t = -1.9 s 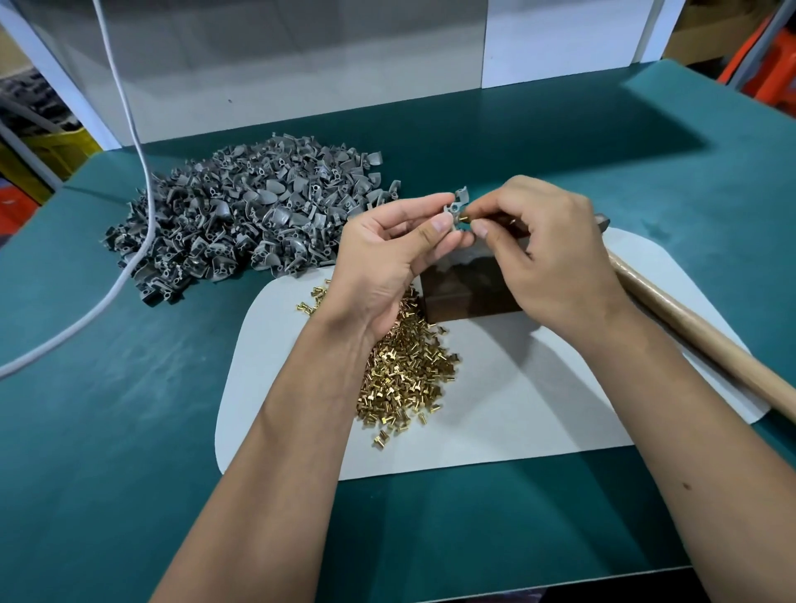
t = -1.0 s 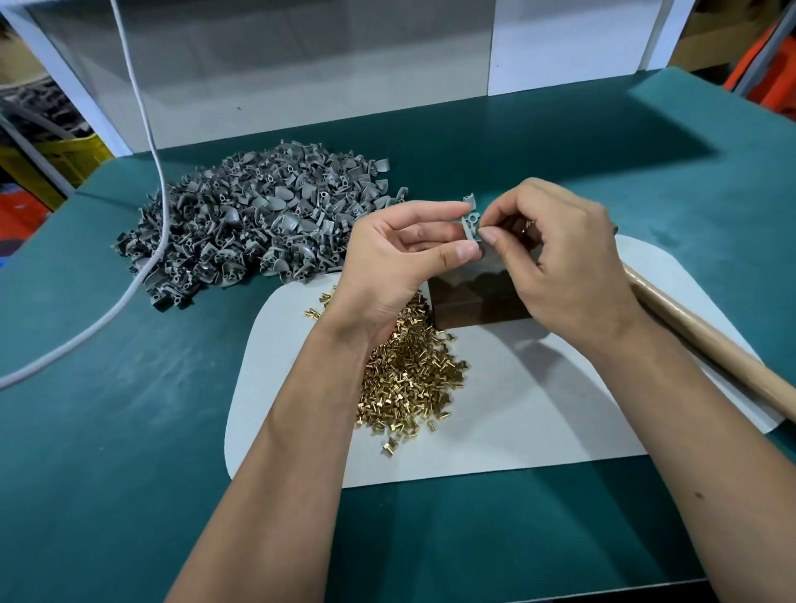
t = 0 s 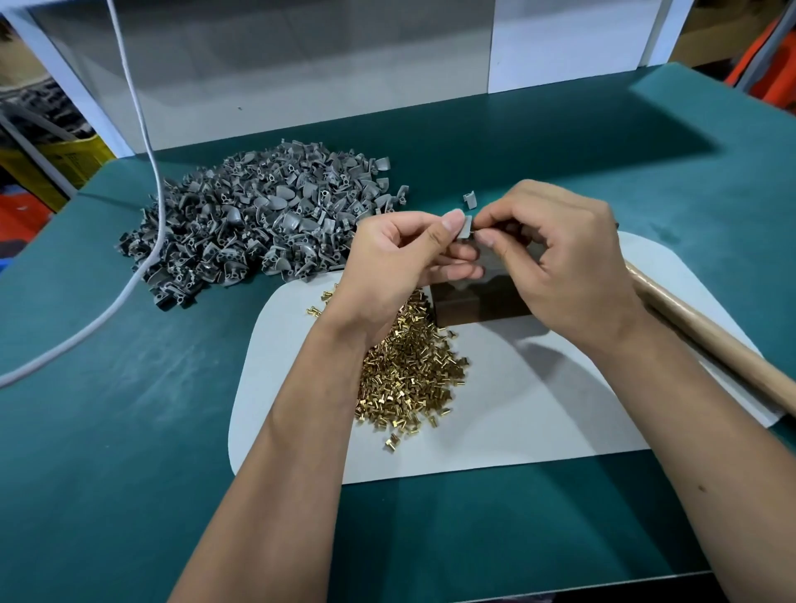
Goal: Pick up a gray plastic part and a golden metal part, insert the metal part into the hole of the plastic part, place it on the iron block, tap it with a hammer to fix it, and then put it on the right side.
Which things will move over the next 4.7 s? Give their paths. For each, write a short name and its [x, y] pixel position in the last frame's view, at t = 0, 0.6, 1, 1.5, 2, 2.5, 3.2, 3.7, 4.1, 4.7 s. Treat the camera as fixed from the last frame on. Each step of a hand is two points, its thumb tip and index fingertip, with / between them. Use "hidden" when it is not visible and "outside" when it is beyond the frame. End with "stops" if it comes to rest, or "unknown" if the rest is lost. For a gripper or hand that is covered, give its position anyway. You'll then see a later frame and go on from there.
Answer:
wooden-handled hammer: [692, 324] [692, 324] [692, 324] [692, 324] [692, 324] [692, 324] [692, 324] [692, 324] [616, 263] [572, 201]
gray plastic clip: [465, 228] [486, 217] [486, 228] [483, 226] [482, 228] [474, 224] [477, 231] [491, 239] [494, 257] [495, 257]
small brass rivet: [474, 233] [492, 217] [492, 229] [489, 225] [486, 221] [482, 224] hidden hidden [494, 252] [495, 253]
left hand: [451, 222]/[466, 239] [484, 240]/[484, 222] [483, 246]/[490, 238] [486, 247]/[476, 209] [466, 223]/[479, 231] [449, 212]/[471, 209] [475, 252]/[476, 221] [480, 242]/[483, 236] [483, 261]/[480, 251] [481, 264]/[477, 261]
right hand: [486, 225]/[483, 229] [509, 210]/[505, 216] [505, 226]/[500, 228] [500, 219]/[493, 222] [500, 216]/[489, 218] [496, 218]/[492, 226] [492, 232]/[489, 238] [505, 234]/[500, 240] [585, 257]/[620, 271] [542, 183]/[546, 229]

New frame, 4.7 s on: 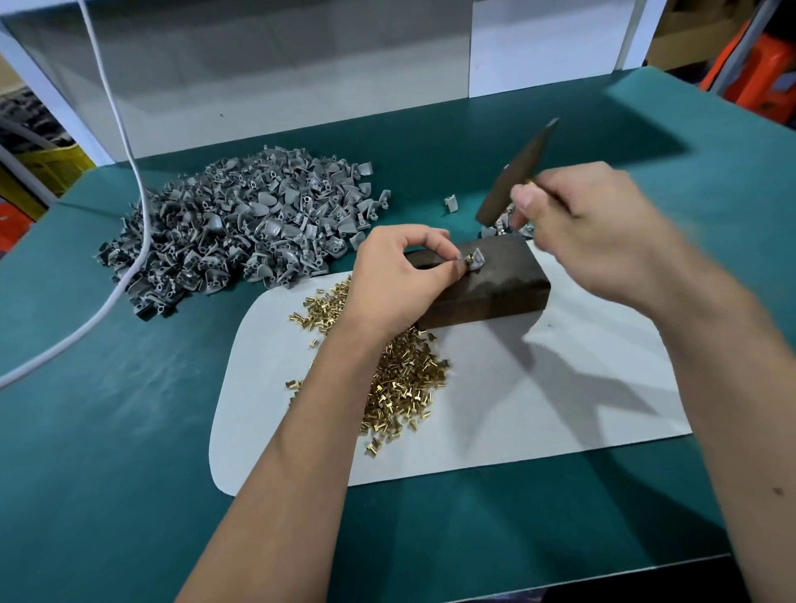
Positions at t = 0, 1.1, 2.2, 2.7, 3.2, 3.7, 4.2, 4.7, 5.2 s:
wooden-handled hammer: [541, 205] [500, 224] [503, 181] [482, 226] [583, 235] [612, 290] stops
gray plastic clip: [474, 260] [473, 261] [470, 259] [468, 264] [462, 252] [466, 245] [487, 206] hidden hidden
small brass rivet: [474, 256] hidden [468, 255] [464, 250] [460, 245] [463, 238] hidden hidden hidden
gray plastic clip with brass rivet: [450, 204] [450, 204] [450, 204] [450, 204] [450, 204] [450, 204] [450, 204] [442, 203] [392, 212]
left hand: [460, 267]/[456, 264] [461, 269]/[453, 263] [461, 265]/[453, 263] [458, 265]/[452, 262] [449, 259]/[453, 260] [454, 250]/[458, 255] [417, 224]/[422, 241] [377, 218]/[382, 235] [336, 211]/[347, 225]
right hand: [515, 186]/[520, 232] [477, 221]/[507, 249] [489, 176]/[527, 213] [475, 226]/[508, 258] [596, 246]/[597, 244] [565, 227]/[534, 199] [483, 216]/[483, 202] [450, 193]/[429, 192] [403, 208]/[392, 200]

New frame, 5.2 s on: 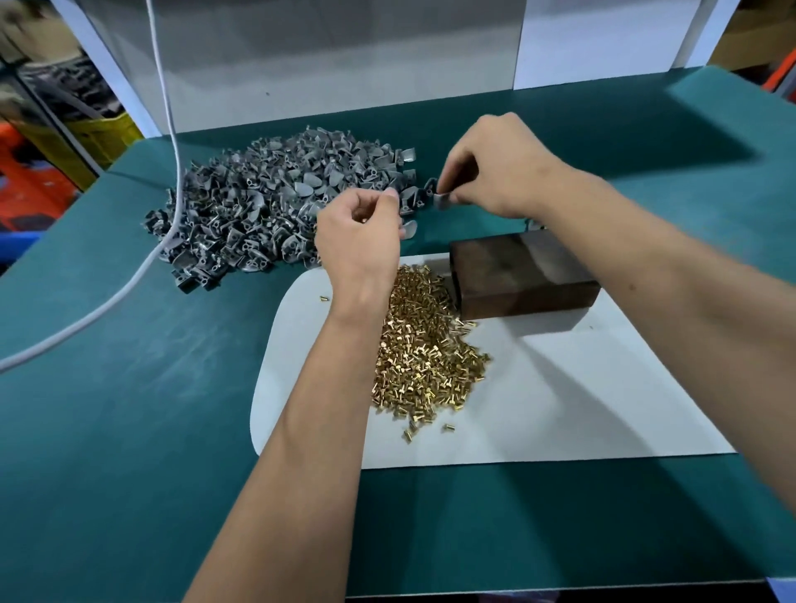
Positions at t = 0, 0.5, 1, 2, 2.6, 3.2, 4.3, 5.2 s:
gray plastic clip with brass rivet: [442, 200] [471, 204] [505, 207] hidden [509, 205] hidden hidden hidden
gray plastic clip: [408, 229] [408, 229] [408, 229] [359, 210] [350, 210] [478, 194] [495, 218] [500, 219]
left hand: [386, 195]/[395, 211] [398, 225]/[395, 212] [393, 214]/[394, 229] [358, 215]/[354, 206] [349, 213]/[351, 209] [466, 209]/[465, 183] [514, 242]/[491, 210] [513, 250]/[490, 212]
right hand: [451, 197]/[439, 189] [428, 241]/[418, 212] [501, 211]/[507, 203] [374, 224]/[369, 187] [385, 294]/[386, 297] [516, 195]/[532, 203] [526, 215]/[520, 212] [517, 215]/[514, 217]

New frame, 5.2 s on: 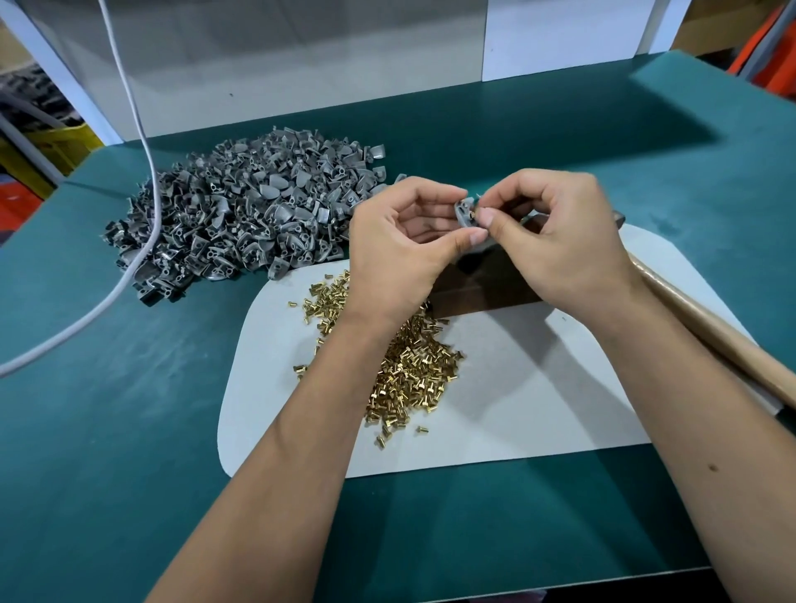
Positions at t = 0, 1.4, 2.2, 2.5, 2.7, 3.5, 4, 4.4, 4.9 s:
left hand: [480, 244]/[456, 206] [470, 229]/[456, 202] [468, 228]/[467, 211] [470, 232]/[471, 218] [471, 230]/[470, 219] [465, 235]/[461, 204] [437, 200]/[461, 202] [464, 235]/[463, 201] [474, 238]/[470, 199]

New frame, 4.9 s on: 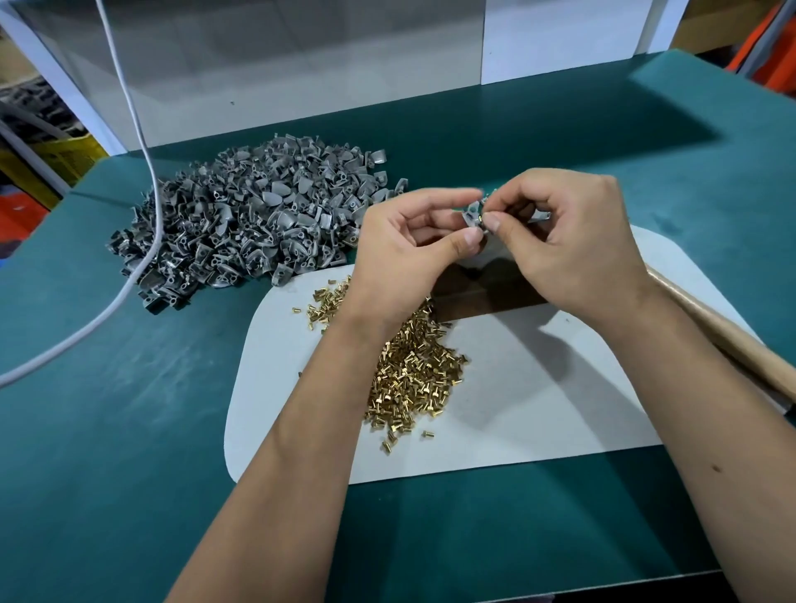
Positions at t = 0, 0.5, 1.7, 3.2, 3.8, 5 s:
wooden-handled hammer: [692, 312] [615, 254] [554, 142] [555, 131] [533, 189] hidden
gray plastic clip: [474, 215] [481, 248] [481, 247] [480, 248] [479, 248] [514, 193]
left hand: [475, 242]/[472, 202] [467, 249]/[470, 243] [472, 257]/[470, 250] [468, 258]/[467, 249] [470, 257]/[468, 250] [415, 214]/[417, 231]
right hand: [492, 212]/[489, 216] [591, 261]/[620, 268] [509, 156]/[527, 190] [509, 153]/[527, 180] [509, 191]/[541, 220] [505, 203]/[505, 192]

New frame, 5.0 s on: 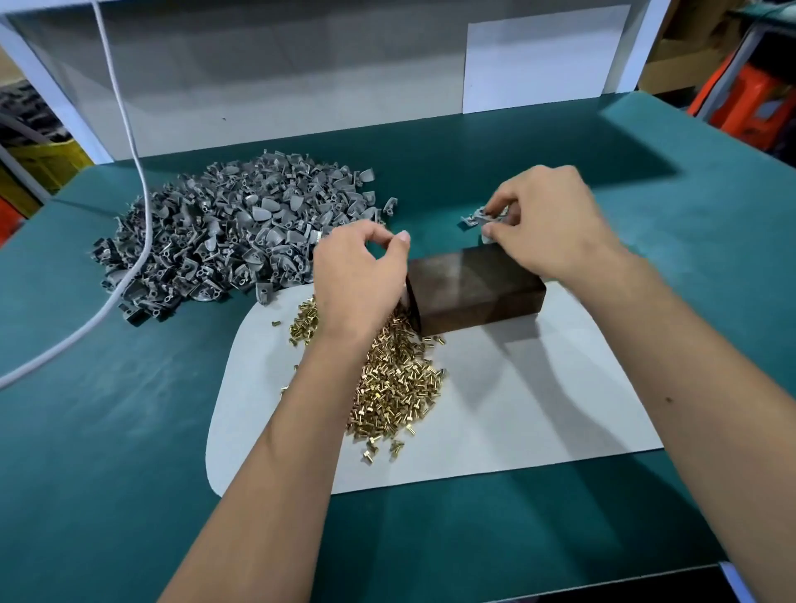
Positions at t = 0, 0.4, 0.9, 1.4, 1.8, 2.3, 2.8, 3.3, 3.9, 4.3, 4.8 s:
gray plastic clip: hidden hidden hidden [287, 248] [398, 231] [432, 223] [450, 230] [453, 235] [455, 236] [464, 243] [452, 241]
small brass rivet: hidden hidden hidden [341, 328] [459, 224] [467, 222] [458, 231] [459, 238] [459, 241] hidden hidden
left hand: [400, 234]/[402, 250] [292, 285]/[285, 265] [268, 295]/[275, 283] [278, 248]/[285, 242] [391, 238]/[395, 223] [447, 241]/[434, 211] [441, 248]/[444, 217] [449, 253]/[447, 232] [450, 257]/[449, 239] [456, 257]/[458, 245] [454, 264]/[448, 231]
right hand: [484, 226]/[484, 216] [421, 234]/[413, 224] [338, 344]/[333, 344] [337, 328]/[339, 325] [473, 230]/[465, 223] [478, 221]/[474, 219] [468, 229]/[461, 229] [466, 235]/[461, 241] [470, 236]/[462, 242] [476, 241]/[467, 246] [467, 235]/[460, 242]

